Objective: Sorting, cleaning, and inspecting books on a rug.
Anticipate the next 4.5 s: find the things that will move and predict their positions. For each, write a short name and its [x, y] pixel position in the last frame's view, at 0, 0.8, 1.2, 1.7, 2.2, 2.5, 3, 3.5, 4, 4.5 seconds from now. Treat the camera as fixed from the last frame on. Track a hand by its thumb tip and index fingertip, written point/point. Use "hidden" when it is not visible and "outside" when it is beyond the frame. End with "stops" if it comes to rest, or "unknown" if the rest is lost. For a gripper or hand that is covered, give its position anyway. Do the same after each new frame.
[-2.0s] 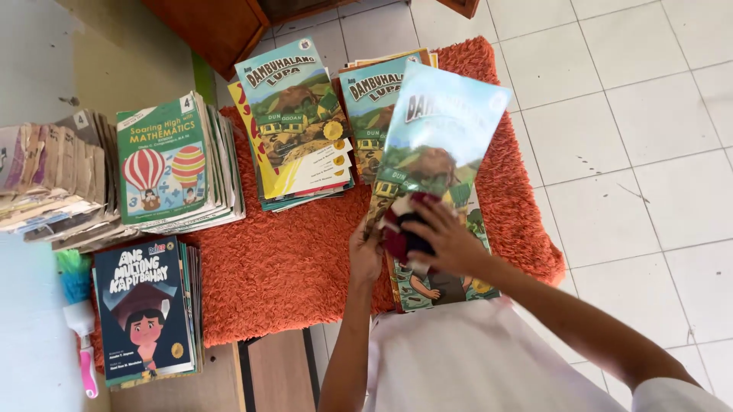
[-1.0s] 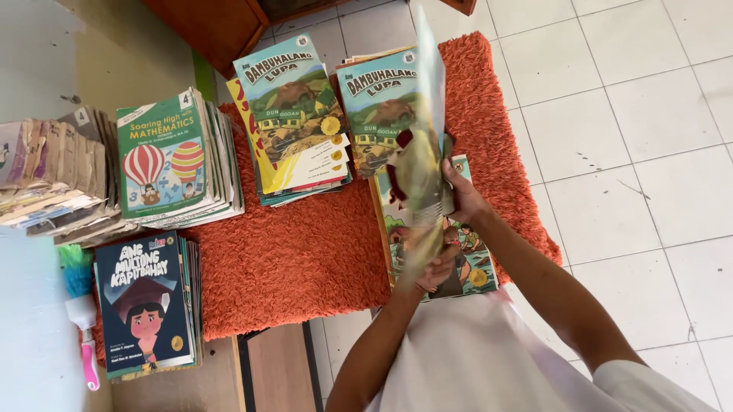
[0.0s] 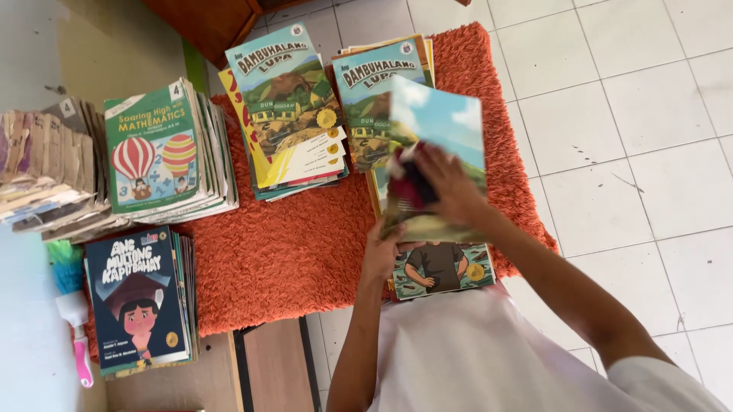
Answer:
Ang Dambuhalang Lupa storybook: [435, 162] [456, 195] [399, 146] [441, 202] [447, 226] [444, 226] [440, 228] [441, 236] stops
Ang Dambuhalang Lupa storybook: [376, 103] [376, 103] [376, 103] [376, 103] [376, 103] [376, 103] [376, 103] [396, 56] [398, 29] [401, 82]
maroon, navy and white cleaning cloth: [415, 177] [445, 127] [440, 189] [523, 212] [522, 214] [522, 214] [522, 214] [522, 214] [510, 218] [525, 214]
left hand: [402, 225]/[403, 210] [413, 250]/[413, 235] [377, 219]/[373, 200] [451, 262]/[455, 224] [426, 238]/[418, 221] [407, 238]/[397, 216] [387, 190]/[377, 175] [386, 159]/[358, 146] [354, 131]/[350, 120] [351, 180]/[340, 166]
right hand: [420, 230]/[409, 165] [438, 155]/[423, 132] [443, 214]/[424, 185] [485, 221]/[489, 203] [480, 211]/[490, 191] [480, 213]/[487, 194] [471, 190]/[479, 179] [458, 183]/[463, 169] [488, 199]/[493, 182] [518, 208]/[521, 190]

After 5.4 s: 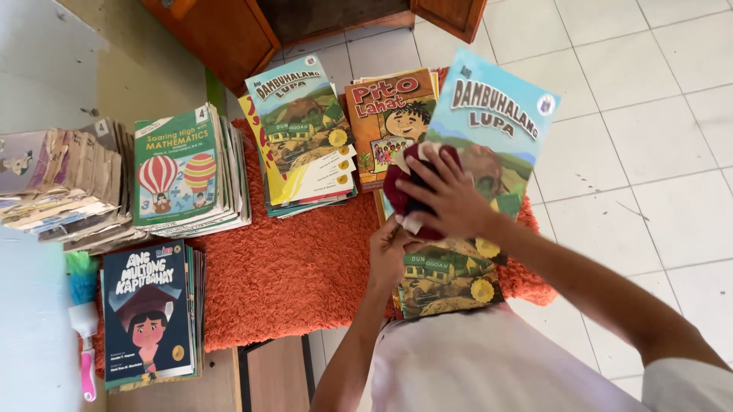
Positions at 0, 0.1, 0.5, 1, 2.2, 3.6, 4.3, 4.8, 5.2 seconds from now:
Ang Dambuhalang Lupa storybook: [481, 154] [477, 165] [455, 146] [451, 165] [428, 190] [377, 150] [490, 203] [441, 238] [440, 239]
maroon, navy and white cleaning cloth: [420, 190] [449, 142] [418, 214] [518, 148] [416, 244] [519, 212] [518, 224] stops
left hand: [405, 223]/[400, 202] [406, 226]/[403, 204] [384, 218]/[379, 198] [393, 231]/[391, 216] [405, 244]/[401, 225] [382, 218]/[365, 202] [464, 247]/[475, 247] [409, 251]/[393, 246] [397, 233]/[377, 230]
right hand: [406, 207]/[395, 165] [435, 184]/[418, 156] [411, 230]/[404, 191] [505, 118]/[503, 134] [411, 262]/[397, 222] [504, 213]/[516, 193] [519, 213]/[464, 195] [464, 233]/[484, 212] [464, 231]/[478, 209]

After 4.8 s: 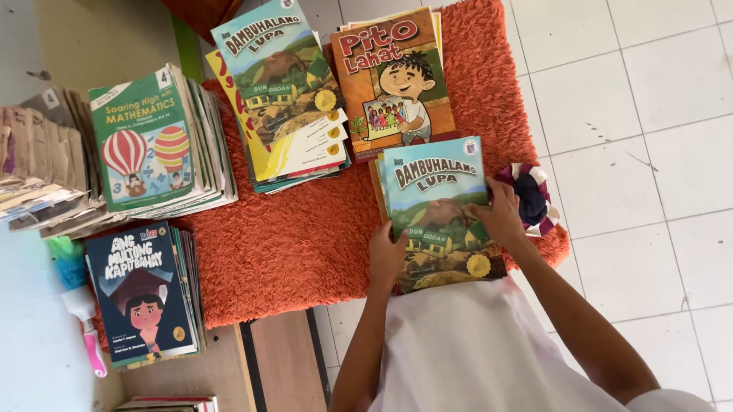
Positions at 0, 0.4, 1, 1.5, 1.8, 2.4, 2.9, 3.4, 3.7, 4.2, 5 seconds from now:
orange Pito Lahat storybook: [393, 84] [393, 84] [393, 84] [393, 84] [393, 84] [393, 84] [393, 84] [398, 75] [395, 84] [395, 95] [443, 196]
maroon, navy and white cleaning cloth: [528, 199] [528, 199] [528, 199] [528, 199] [528, 199] [528, 199] [528, 199] [528, 199] [528, 199] [521, 196] [418, 240]
left hand: [408, 230]/[390, 222] [394, 212]/[373, 206] [394, 213]/[374, 205] [378, 172]/[359, 169] [372, 159]/[357, 158] [369, 156]/[359, 162] [367, 157]/[358, 161] [361, 126]/[352, 130] [364, 134]/[352, 126] [358, 180]/[337, 163] [398, 259]/[384, 236]
right hand: [467, 207]/[489, 182] [466, 205]/[482, 179] [457, 207]/[481, 181] [459, 207]/[481, 181] [460, 208]/[483, 182] [457, 207]/[481, 181] [458, 207]/[482, 181] [459, 207]/[482, 182] [459, 210]/[482, 184] [509, 216]/[523, 184] [415, 274]/[400, 242]

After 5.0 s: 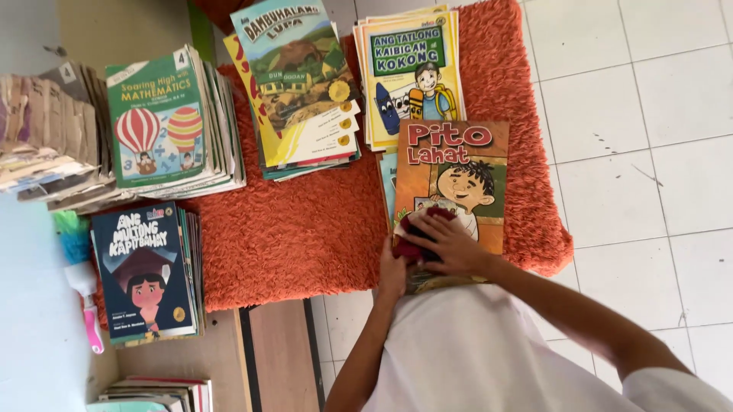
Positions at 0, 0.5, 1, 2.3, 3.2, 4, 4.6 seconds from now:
orange Pito Lahat storybook: [451, 192] [441, 184] [437, 180] [440, 183] [443, 182] [432, 167] [437, 185]
maroon, navy and white cleaning cloth: [426, 232] [416, 186] [423, 135] [412, 158] [463, 154] [526, 143] [503, 182]
left hand: [404, 253]/[390, 230] [411, 243]/[391, 233] [410, 232]/[386, 225] [402, 222]/[401, 221] [406, 223]/[404, 222] [410, 234]/[398, 212] [483, 255]/[479, 230]
right hand: [420, 267]/[407, 234] [409, 219]/[390, 192] [405, 156]/[403, 123] [394, 177]/[391, 147] [434, 168]/[432, 139] [524, 122]/[514, 126] [506, 174]/[511, 156]

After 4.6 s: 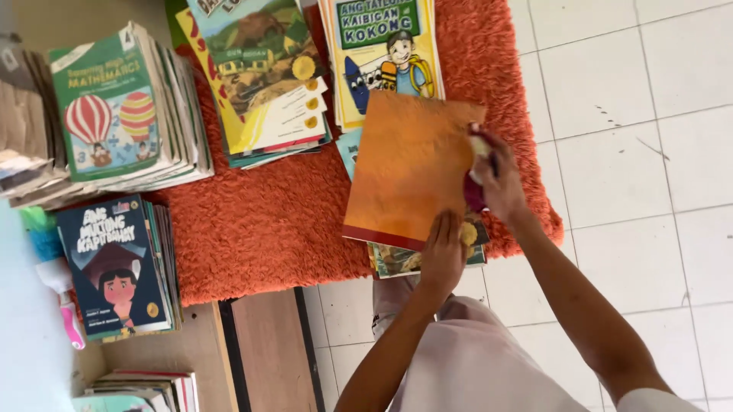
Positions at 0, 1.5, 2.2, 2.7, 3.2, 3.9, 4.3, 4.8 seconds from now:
orange Pito Lahat storybook: [415, 172] [407, 172] [367, 174] [400, 190] [412, 182] [419, 189] stops
yellow Ang Tatlong Kaibigan ni Kokong storybook: [386, 55] [386, 55] [386, 55] [386, 55] [386, 55] [386, 55] [381, 49] [364, 67]
maroon, navy and white cleaning cloth: [481, 169] [436, 98] [503, 151] [501, 156] [479, 201] [512, 186] [506, 192] [522, 190]
left hand: [463, 245]/[457, 220] [382, 218]/[354, 211] [354, 230]/[329, 220] [473, 242]/[462, 219] [375, 185]/[351, 177] [364, 106]/[347, 99] [362, 104]/[334, 92] [352, 150]/[331, 141]
right hand: [484, 160]/[491, 139] [411, 112]/[411, 83] [492, 162]/[495, 138] [489, 164]/[490, 139] [466, 196]/[469, 177] [512, 178]/[512, 163] [508, 183]/[513, 172] [522, 176]/[519, 177]

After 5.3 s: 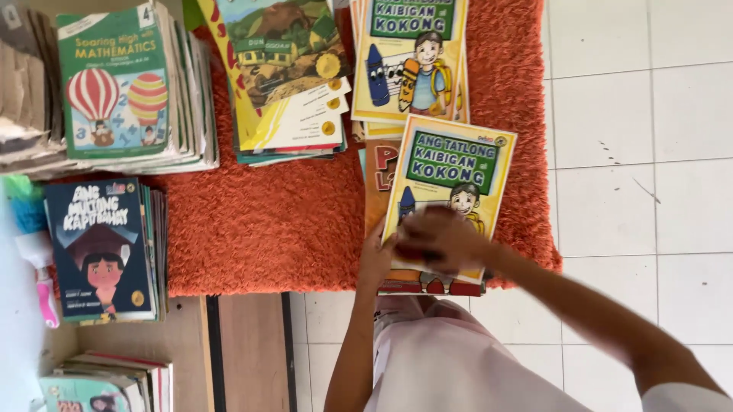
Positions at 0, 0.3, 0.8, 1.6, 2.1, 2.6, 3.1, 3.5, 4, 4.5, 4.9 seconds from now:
yellow Ang Tatlong Kaibigan ni Kokong storybook: [448, 197] [444, 193] [441, 191] [369, 164] [410, 201] [416, 205] [421, 202] [423, 209] [419, 204] [425, 203] [414, 216]
maroon, navy and white cleaning cloth: [424, 235] [419, 179] [432, 152] [550, 210] [518, 216] [467, 230] [402, 170] [410, 137] [454, 148] [440, 237] [513, 244]
left hand: [393, 234]/[387, 211] [401, 233]/[388, 215] [399, 234]/[387, 216] [348, 257]/[331, 223] [448, 266]/[445, 243] [387, 240]/[353, 233] [390, 243]/[362, 232] [388, 242]/[362, 234] [392, 240]/[365, 231] [392, 239]/[364, 230] [367, 253]/[357, 236]
right hand: [423, 263]/[402, 240] [404, 203]/[393, 168] [416, 170]/[413, 137] [549, 196]/[539, 193] [503, 218]/[508, 204] [456, 234]/[455, 201] [392, 193]/[386, 159] [392, 152]/[383, 121] [428, 181]/[419, 154] [420, 265]/[413, 235] [508, 240]/[510, 243]

